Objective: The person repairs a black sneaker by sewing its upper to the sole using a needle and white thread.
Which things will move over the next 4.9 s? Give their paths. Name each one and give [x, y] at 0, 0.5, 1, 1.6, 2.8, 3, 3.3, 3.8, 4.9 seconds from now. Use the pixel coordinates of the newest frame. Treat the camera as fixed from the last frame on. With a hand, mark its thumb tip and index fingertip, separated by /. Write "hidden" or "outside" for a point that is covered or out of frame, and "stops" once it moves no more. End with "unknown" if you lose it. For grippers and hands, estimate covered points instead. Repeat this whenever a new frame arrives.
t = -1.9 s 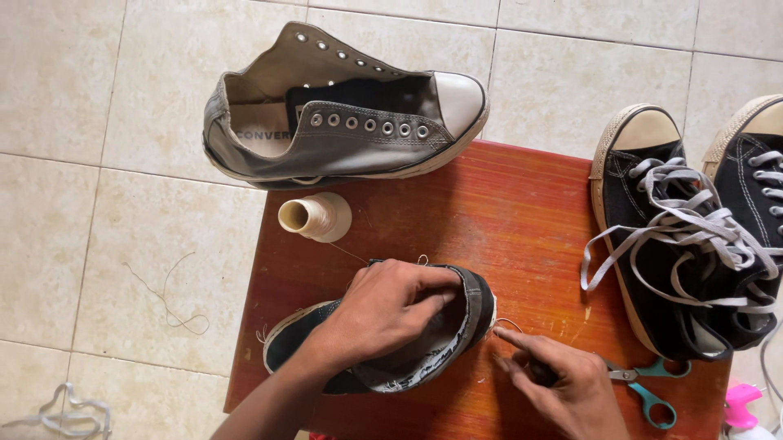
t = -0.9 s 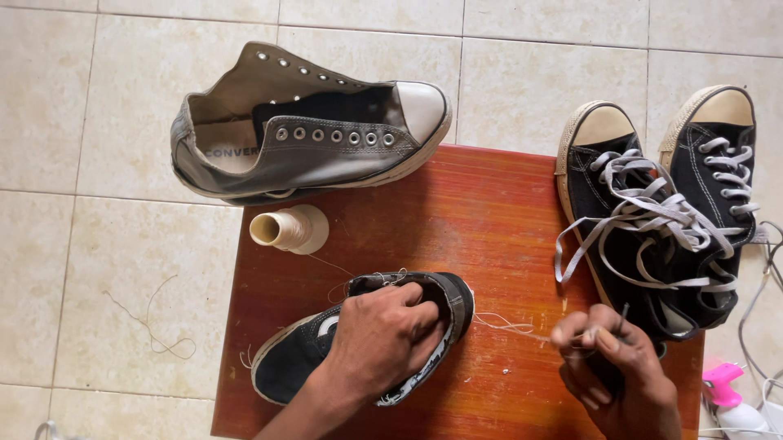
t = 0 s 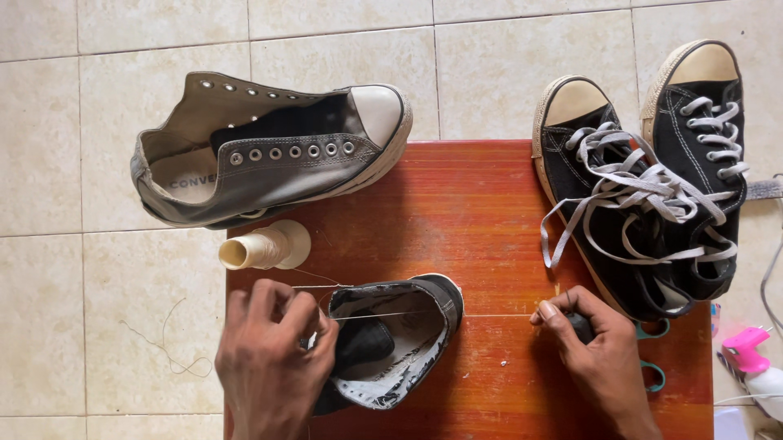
black sneaker with white stripe: [362, 345] [362, 345] [355, 349] [360, 344] [369, 336] [387, 331] [388, 334] stops
black-handled sewing awl: [577, 325] [577, 340] [508, 337] [529, 331] [544, 321] [543, 324] [520, 327] [524, 324] [521, 336]
white sewing thread: [495, 315] [497, 285] [472, 318] [494, 308] [518, 274] [524, 276] [536, 281] stops
left hand: [321, 316]/[312, 329] [398, 334]/[409, 320] [410, 309]/[418, 316] [413, 324]/[408, 319] [419, 309]/[415, 316] [434, 310]/[433, 298] [489, 357]/[441, 250] [455, 328]/[445, 274] [452, 328]/[451, 284]
right hand: [542, 305]/[544, 327] [538, 314]/[543, 300] [473, 329]/[477, 324] [496, 329]/[502, 342] [518, 311]/[505, 299] [527, 316]/[498, 283] [496, 328]/[489, 309] [496, 324]/[491, 308] [492, 335]/[485, 324]

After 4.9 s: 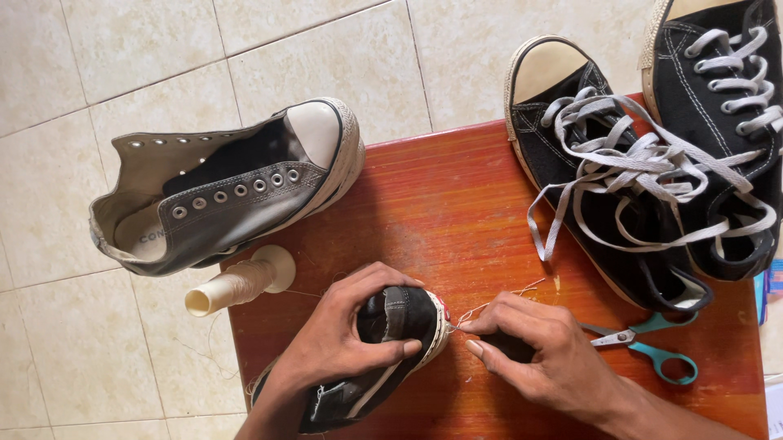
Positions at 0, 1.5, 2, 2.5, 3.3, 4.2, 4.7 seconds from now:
black sneaker with white stripe: [355, 363] [356, 363] [355, 364] [357, 364] [357, 364] [354, 364] [341, 355]
black-handled sewing awl: [504, 343] [505, 344] [504, 345] [504, 347] [504, 348] [493, 346] [482, 343]
left hand: [421, 346]/[420, 298] [420, 346]/[422, 296] [421, 347]/[422, 298] [422, 349]/[423, 299] [423, 349]/[425, 299] [420, 366]/[438, 306] [423, 355]/[432, 305]
right hand: [473, 344]/[465, 333] [477, 341]/[470, 334] [477, 342]/[469, 334] [480, 341]/[473, 338] [475, 340]/[474, 338] [477, 343]/[492, 343] [461, 344]/[463, 339]

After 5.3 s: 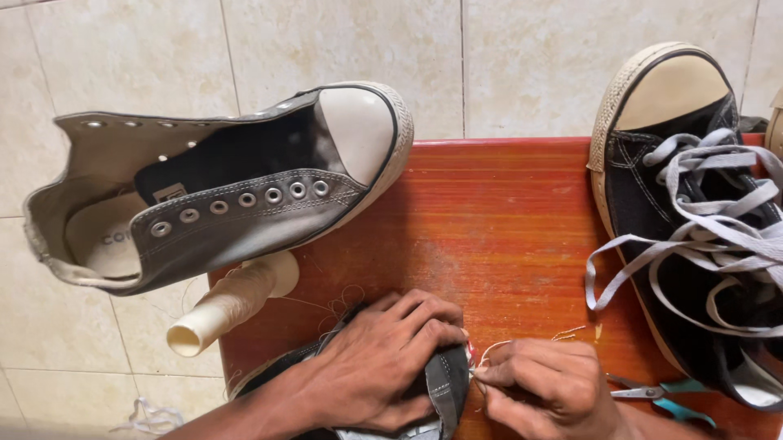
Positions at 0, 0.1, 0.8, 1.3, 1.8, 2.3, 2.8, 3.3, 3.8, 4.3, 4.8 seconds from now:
black sneaker with white stripe: [355, 381] [355, 380] [348, 409] [347, 402] [322, 431] [347, 411] [356, 403] [362, 404] [367, 387] [365, 414] outside
black-handled sewing awl: [511, 389] [512, 391] [501, 386] [513, 363] [536, 360] [538, 383] [539, 387] [537, 381] [538, 375] [535, 390] [534, 414]
white sewing thread: [492, 348] [492, 348] [492, 348] [492, 348] [492, 348] [492, 348] [492, 348] [354, 295] [358, 282] [355, 306] [337, 391]
left hand: [450, 392]/[461, 339] [449, 395]/[466, 342] [454, 403]/[461, 354] [441, 388]/[456, 333] outside/[444, 422] outside/[445, 425] [447, 388]/[438, 386] [432, 376]/[437, 370] [437, 370]/[439, 367] [403, 397]/[421, 385] outside
right hand: [479, 384]/[488, 379] [476, 383]/[484, 380] [466, 375]/[482, 385] [480, 366]/[489, 365] [502, 355]/[510, 350] [502, 376]/[535, 376] [502, 380]/[510, 379] [500, 376]/[510, 379] [503, 370]/[512, 376] [499, 386]/[509, 385] [503, 394]/[517, 405]

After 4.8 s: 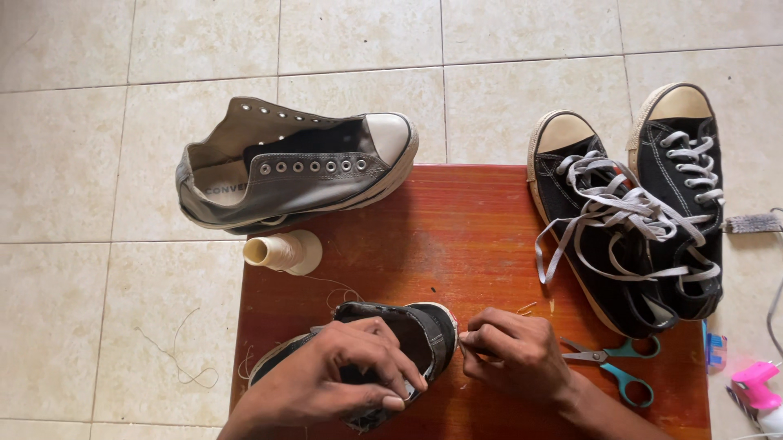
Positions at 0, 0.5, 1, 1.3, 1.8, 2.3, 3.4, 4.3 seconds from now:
black-handled sewing awl: [487, 352] [486, 350] [486, 350] [485, 354] [484, 353] [491, 357] [534, 365] [519, 363]
white sewing thread: [343, 295] [345, 293] [342, 292] [341, 293] [345, 292] [344, 295] [485, 335] [482, 334]
left hand: [408, 406]/[402, 403] [418, 346]/[407, 351] [428, 349]/[408, 353] [431, 360]/[416, 353] [415, 352]/[411, 348] [418, 355]/[419, 348] [428, 344]/[422, 338] [425, 341]/[419, 338]
right hand: [464, 340]/[474, 344] [468, 348]/[467, 342] [470, 349]/[468, 344] [468, 352]/[467, 349] [458, 356]/[465, 342] [473, 354]/[488, 353] [483, 361]/[542, 362] [482, 358]/[495, 356]

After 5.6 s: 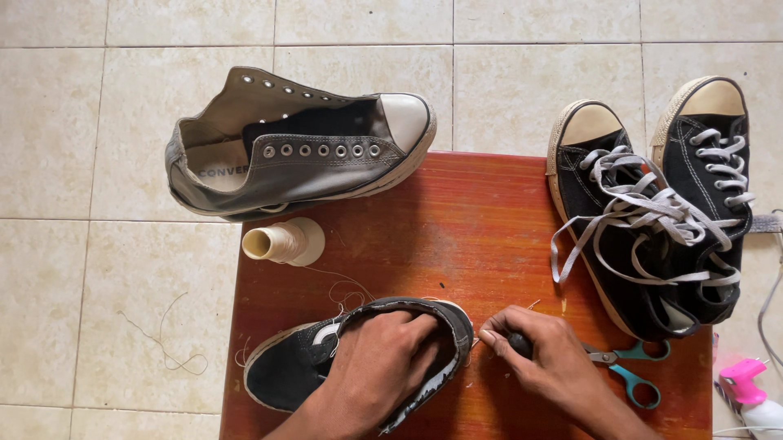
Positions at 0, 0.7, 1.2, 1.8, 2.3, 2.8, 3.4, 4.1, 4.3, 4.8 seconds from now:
black-handled sewing awl: [516, 342] [516, 340] [516, 339] [521, 342] [530, 330] [521, 354] [567, 360] [556, 355] [552, 346] [525, 356]
white sewing thread: [477, 342] [476, 342] [476, 342] [480, 344] [481, 339] [480, 345] [496, 335] [493, 333] [493, 333] [485, 333]
left hand: [437, 338]/[430, 337] [436, 339]/[427, 337] [436, 337]/[428, 335] [434, 335]/[428, 334] [430, 342]/[429, 334] [434, 339]/[431, 335] [435, 330]/[417, 333] [444, 337]/[416, 352] [440, 335]/[409, 352] [436, 330]/[401, 349]
right hand: [483, 336]/[488, 343] [482, 335]/[482, 339] [478, 336]/[484, 349] [484, 341]/[497, 359] [496, 326]/[500, 339] [488, 345]/[487, 345] [543, 351]/[542, 368] [528, 361]/[514, 354] [512, 346]/[523, 343] [494, 336]/[493, 302]

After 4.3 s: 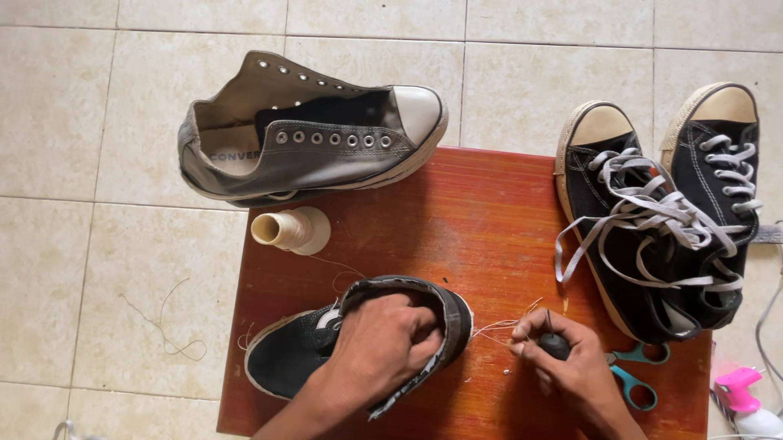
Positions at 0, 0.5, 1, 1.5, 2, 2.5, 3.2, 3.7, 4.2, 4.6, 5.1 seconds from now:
black-handled sewing awl: [552, 345] [525, 353] [527, 349] [585, 344] [573, 338] [571, 337] [592, 333] [515, 340] [538, 346] [544, 336] [551, 337]
left hand: [441, 329]/[410, 344] [438, 323]/[402, 340] [442, 324]/[404, 342] [442, 327]/[407, 348] [407, 340]/[377, 359] [340, 300]/[303, 302] [428, 328]/[432, 335] [439, 326]/[444, 321] [447, 333]/[425, 342] [442, 342]/[416, 350] [445, 334]/[418, 348]
right hand: [512, 343]/[523, 341] [494, 332]/[495, 297] [492, 342]/[497, 346] [560, 318]/[554, 326] [536, 325]/[550, 342] [533, 327]/[543, 339] [552, 317]/[556, 313] [487, 332]/[489, 322] [501, 341]/[501, 346] [510, 325]/[512, 337] [513, 321]/[506, 327]

